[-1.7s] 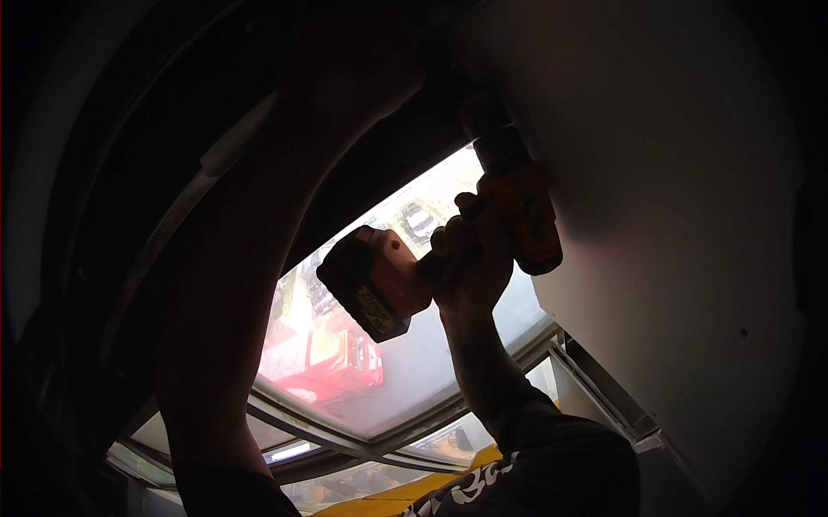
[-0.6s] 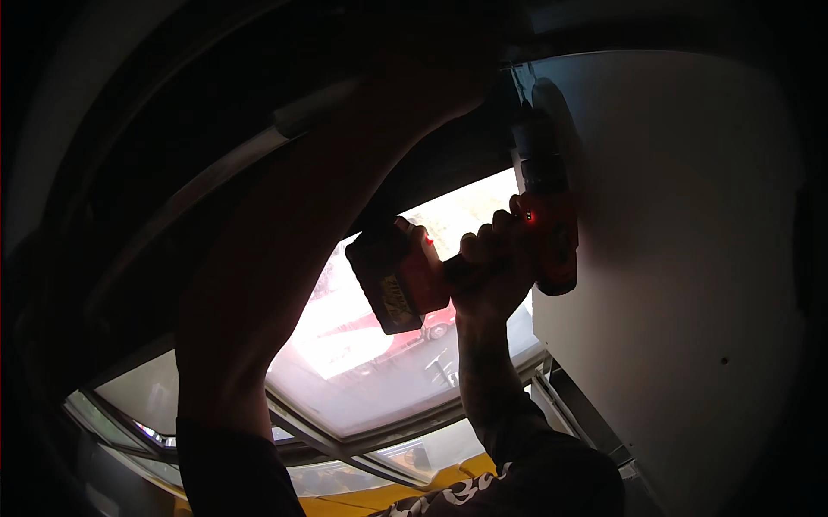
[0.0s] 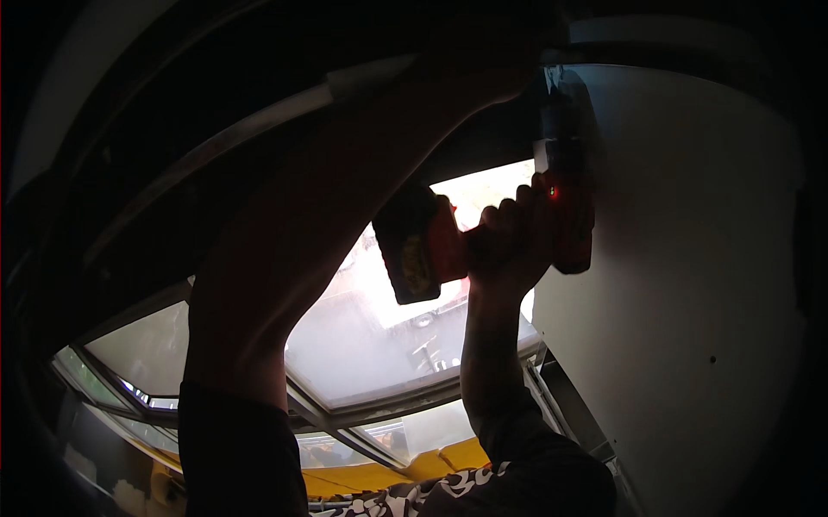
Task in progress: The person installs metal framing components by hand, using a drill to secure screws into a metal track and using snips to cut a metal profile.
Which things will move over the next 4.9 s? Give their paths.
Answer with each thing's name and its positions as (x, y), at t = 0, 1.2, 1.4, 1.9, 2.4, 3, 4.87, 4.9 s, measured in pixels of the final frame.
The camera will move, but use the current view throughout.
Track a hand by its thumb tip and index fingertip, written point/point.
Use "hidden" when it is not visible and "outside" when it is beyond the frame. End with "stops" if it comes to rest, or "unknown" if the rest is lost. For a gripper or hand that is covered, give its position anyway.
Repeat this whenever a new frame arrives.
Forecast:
red cordless drill: (554, 230) (574, 365) (588, 383) (461, 406) outside outside outside outside
left hand: (512, 55)/(503, 61) (514, 54)/(510, 56) (520, 37)/(514, 24) outside outside outside outside outside
right hand: (533, 194)/(527, 187) (554, 352)/(541, 331) (560, 384)/(565, 342) (469, 395)/(447, 394) outside outside (365, 510)/(367, 504) (355, 509)/(357, 503)

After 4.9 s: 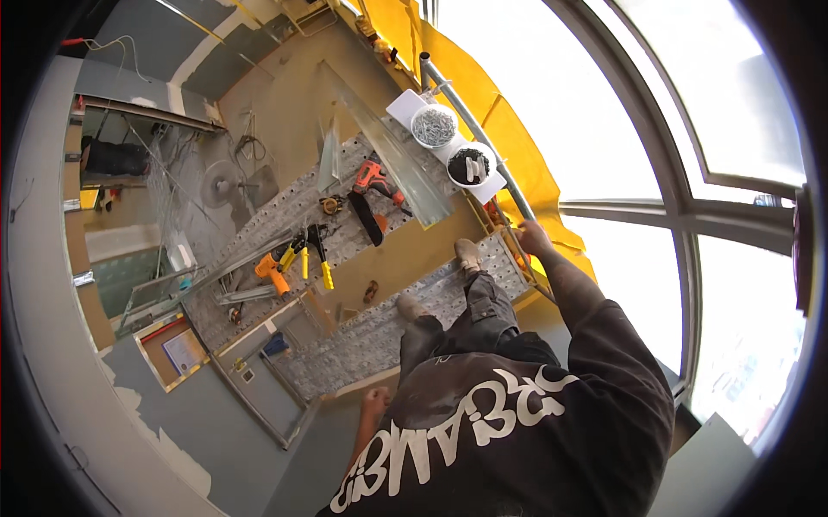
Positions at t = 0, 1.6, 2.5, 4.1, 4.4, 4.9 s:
black rivet gun with yellow handles: (317, 247) (317, 247) (321, 247) outside outside (534, 508)
left hand: (383, 388)/(383, 392) (422, 299)/(425, 295) (369, 440)/(374, 439) (472, 491)/(465, 482) (486, 412)/(498, 408) (545, 445)/(550, 440)
right hand: (514, 236)/(519, 231) (473, 247)/(479, 248) (339, 270)/(345, 271) (486, 477)/(500, 468) (518, 488)/(532, 480) (526, 457)/(545, 447)

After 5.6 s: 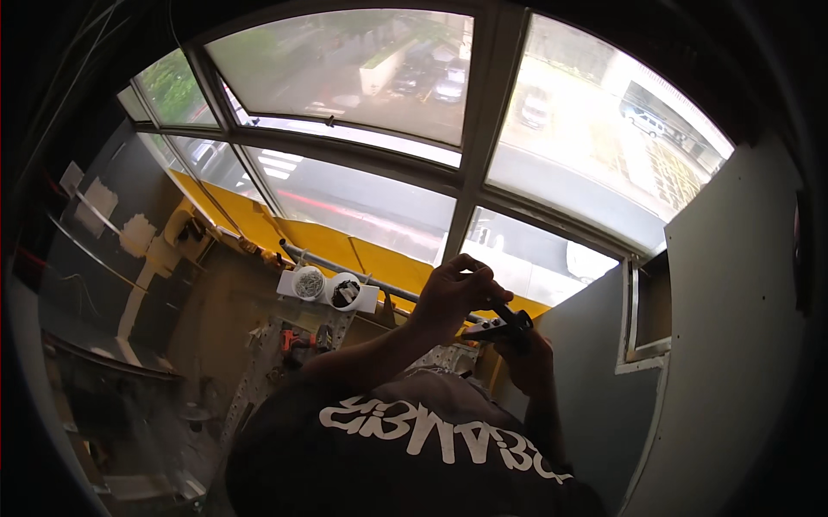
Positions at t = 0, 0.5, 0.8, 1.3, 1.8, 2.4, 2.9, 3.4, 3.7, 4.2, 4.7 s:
black rivet gun with yellow handles: (502, 328) (548, 266) (571, 251) (587, 233) (586, 229) (583, 227) (655, 197) (738, 179) (734, 141) (732, 130) (733, 125)
left hand: (486, 272)/(485, 276) (533, 213)/(529, 212) (565, 197)/(559, 194) (584, 180)/(581, 179) (586, 175)/(583, 174) (603, 188)/(593, 183) (602, 208)/(589, 199) (718, 119)/(731, 94) (747, 97)/(745, 78) (750, 101)/(746, 85) (750, 108)/(746, 88)
right hand: (495, 346)/(506, 324) (534, 287)/(542, 260) (557, 268)/(564, 249) (575, 250)/(577, 233) (571, 249)/(569, 236) (577, 243)/(575, 225) (674, 212)/(661, 179) (737, 182)/(736, 158) (742, 151)/(739, 132) (741, 141)/(741, 121) (744, 136)/(743, 116)

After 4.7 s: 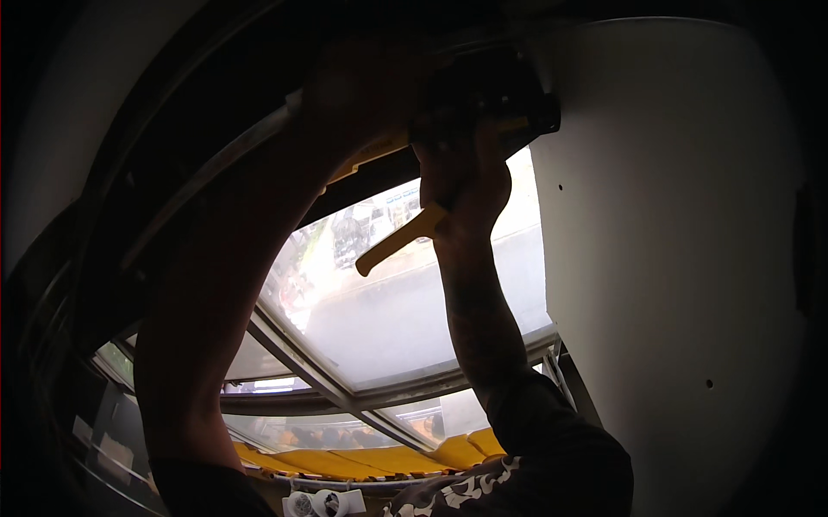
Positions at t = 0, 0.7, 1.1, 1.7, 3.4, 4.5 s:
black rivet gun with yellow handles: (476, 125) (442, 126) (453, 118) (450, 117) (369, 237) hidden
left hand: (446, 71)/(417, 55) (447, 79)/(423, 75) (441, 77)/(428, 48) (385, 146)/(386, 129) (377, 273)/(358, 253) unknown
right hand: (489, 124)/(462, 98) (507, 87)/(458, 75) (509, 83)/(456, 78) (478, 98)/(440, 77) (491, 125)/(466, 108) outside

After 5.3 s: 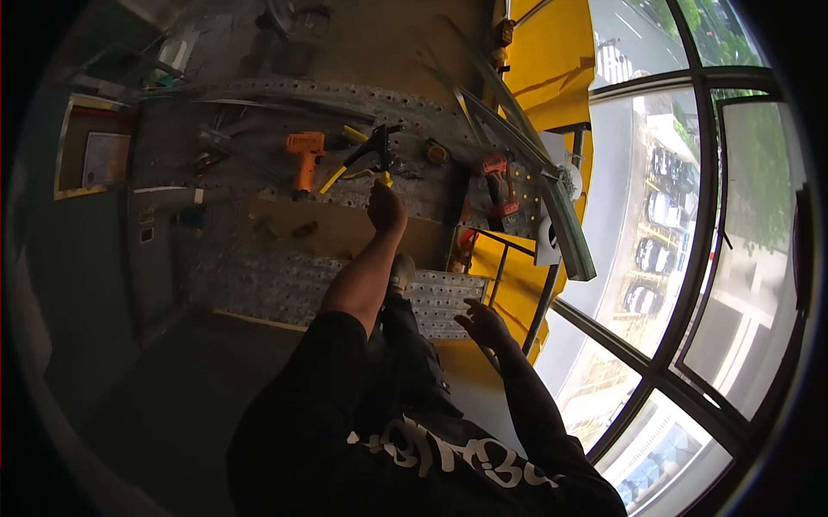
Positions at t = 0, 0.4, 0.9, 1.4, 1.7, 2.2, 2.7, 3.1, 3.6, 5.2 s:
tape measure: (436, 153) (436, 153) (413, 206) (580, 407) (654, 466) hidden hidden hidden hidden hidden
left hand: (391, 195)/(378, 182) (396, 215)/(381, 195) (354, 312)/(354, 301) (555, 419)/(575, 392) (639, 458)/(659, 447) unknown
right hand: (455, 318)/(466, 299) (439, 196)/(443, 180) (414, 219)/(422, 202) (570, 412)/(583, 388) (625, 487)/(624, 485) outside outside outside outside outside

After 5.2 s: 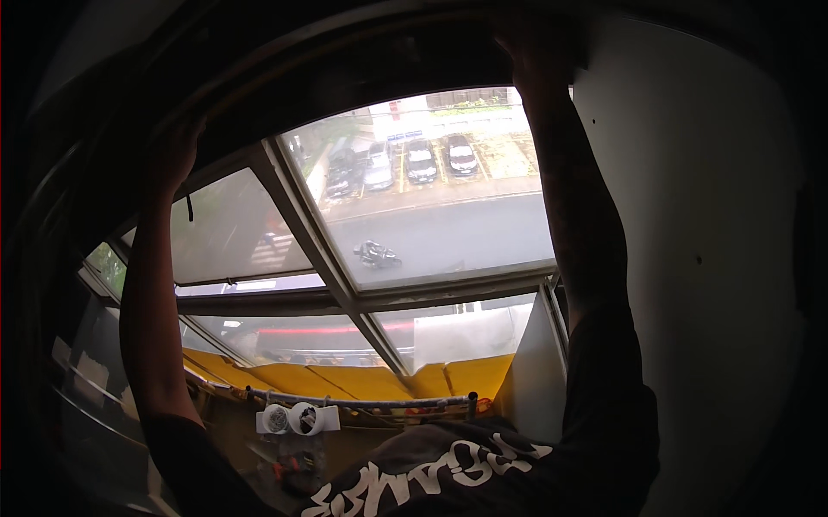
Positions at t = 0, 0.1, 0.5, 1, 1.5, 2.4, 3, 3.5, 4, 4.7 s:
tape measure: (189, 121) (184, 117) (191, 109) (204, 96) (195, 115) outside outside outside outside hidden
left hand: (201, 123)/(199, 120) (197, 114)/(197, 105) (198, 106)/(201, 100) (210, 91)/(209, 86) (202, 113)/(207, 96) (346, 515)/outside outside outside outside outside
right hand: (534, 19)/(523, 12) (512, 28)/(517, 14) (498, 32)/(507, 17) (505, 33)/(509, 19) (499, 43)/(505, 26) (370, 464)/(370, 456) (371, 500)/(370, 494) (372, 512)/(375, 506) (369, 512)/(372, 503) (379, 510)/(378, 498)

